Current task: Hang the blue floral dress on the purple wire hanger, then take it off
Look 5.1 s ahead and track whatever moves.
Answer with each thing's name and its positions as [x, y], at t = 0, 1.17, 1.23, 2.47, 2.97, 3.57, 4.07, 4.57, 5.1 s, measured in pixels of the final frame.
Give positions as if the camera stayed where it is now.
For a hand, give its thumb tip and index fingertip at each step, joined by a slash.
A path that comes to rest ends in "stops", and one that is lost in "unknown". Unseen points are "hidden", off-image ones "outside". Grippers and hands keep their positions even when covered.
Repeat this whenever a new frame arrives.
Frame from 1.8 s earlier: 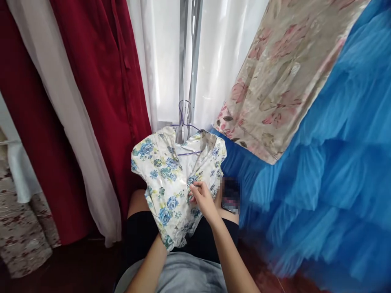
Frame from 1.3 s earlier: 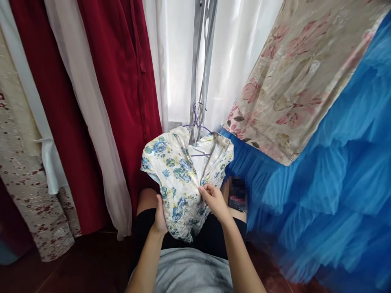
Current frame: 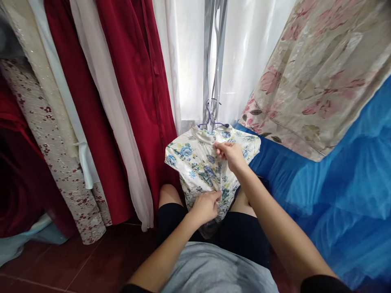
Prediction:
blue floral dress: [208, 175] [209, 173] [211, 175] [235, 215] [230, 186] [206, 178] [214, 172] stops
left hand: [215, 204]/[220, 204] [162, 152]/[162, 155] [168, 163]/[168, 165] [212, 204]/[205, 206] [211, 174]/[197, 178] [189, 154]/[183, 160] [174, 153]/[172, 154] [182, 125]/[175, 115] [193, 122]/[192, 128]
right hand: [213, 143]/[216, 150] [205, 169]/[206, 176] [211, 170]/[211, 176] [256, 194]/[264, 191] [260, 148]/[259, 148] [220, 132]/[221, 134] [228, 131]/[230, 131] [231, 133]/[234, 138] [256, 117]/[256, 125]

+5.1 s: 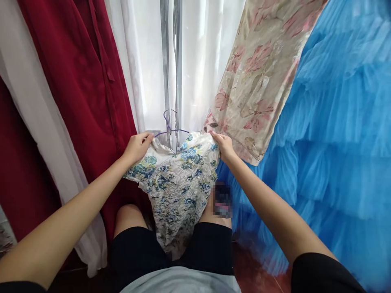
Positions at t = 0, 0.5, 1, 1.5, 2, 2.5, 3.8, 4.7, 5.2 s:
blue floral dress: [177, 183] [150, 210] [120, 240] [155, 212] [178, 182] [178, 197] [175, 189] [180, 183] [178, 181]
purple wire hanger: [170, 134] [123, 156] [114, 175] [158, 170] [188, 129] [181, 144] stops
left hand: [155, 135]/[155, 140] [136, 139]/[139, 142] [166, 138]/[168, 142] [182, 145]/[178, 142] [141, 153]/[157, 156] [163, 199]/[159, 193] [169, 211]/[163, 202] [185, 208]/[184, 209] [182, 211]/[190, 209]
right hand: [212, 130]/[213, 137] [163, 174]/[157, 175] [183, 160]/[184, 163] [208, 161]/[212, 170] [224, 143]/[222, 150] [223, 152]/[221, 158] [181, 191]/[182, 202] [182, 204]/[191, 212] [186, 151]/[190, 157]

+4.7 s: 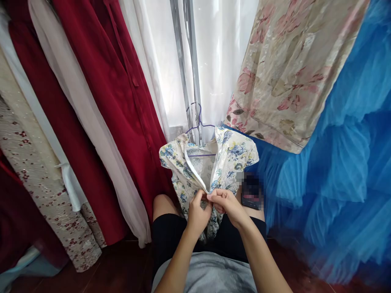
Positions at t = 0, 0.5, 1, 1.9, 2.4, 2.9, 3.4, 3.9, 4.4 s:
blue floral dress: [205, 175] [202, 173] [205, 177] [214, 182] [241, 179] [229, 213] [228, 211] [195, 178] [194, 185]
left hand: [211, 199]/[210, 201] [209, 202]/[216, 200] [203, 143]/[205, 134] [177, 167]/[177, 172] [223, 168]/[225, 170] [220, 206]/[231, 202] [204, 209]/[202, 206] [165, 164]/[162, 167] [159, 154]/[161, 152]
right hand: [207, 195]/[217, 203] [207, 143]/[213, 149] [209, 135]/[214, 142] [214, 158]/[218, 163] [236, 174]/[232, 180] [230, 193]/[214, 191] [236, 196]/[229, 190] [214, 150]/[213, 147] [213, 153]/[217, 157]

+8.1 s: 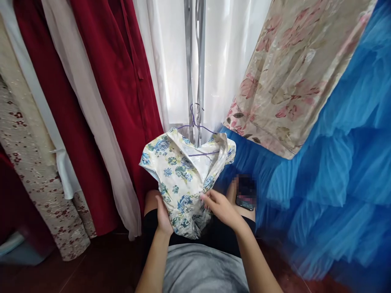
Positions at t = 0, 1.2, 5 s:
blue floral dress: [186, 181] [197, 173] [193, 187]
left hand: [164, 192]/[175, 186] [202, 198]/[202, 200] [167, 165]/[167, 167]
right hand: [202, 195]/[204, 203] [197, 136]/[195, 140] [206, 136]/[204, 137]

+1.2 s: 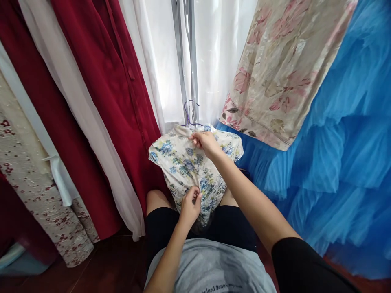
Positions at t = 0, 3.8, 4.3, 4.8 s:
blue floral dress: [195, 171] [192, 185] [196, 176] [193, 170]
left hand: [202, 195]/[202, 197] [165, 165]/[165, 167] [158, 156]/[158, 157] [159, 132]/[162, 130]
right hand: [194, 134]/[192, 138] [203, 133]/[201, 134] [208, 135]/[206, 135] [210, 132]/[210, 135]

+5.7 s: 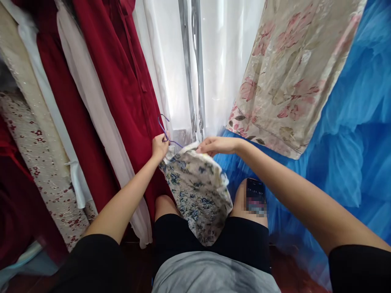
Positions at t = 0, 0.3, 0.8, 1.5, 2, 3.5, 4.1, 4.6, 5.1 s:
blue floral dress: [197, 189] [160, 210] [211, 178] [206, 184] [200, 187] [209, 178] [209, 175] [207, 185] [212, 178]
purple wire hanger: [169, 142] [154, 157] [215, 126] [206, 139] stops
left hand: [170, 132]/[169, 142] [171, 121]/[186, 136] [173, 131]/[184, 135] [184, 193]/[183, 189] [179, 202]/[177, 196] [215, 206]/[216, 207] [214, 201]/[217, 200] [203, 137]/[204, 140] [169, 166]/[169, 169]
right hand: [198, 151]/[203, 155] [193, 147]/[196, 135] [252, 129]/[252, 136] [253, 171]/[258, 169] [215, 192]/[218, 204] [216, 194]/[215, 203] [206, 142]/[205, 148] [208, 152]/[208, 158] [209, 172]/[207, 179]

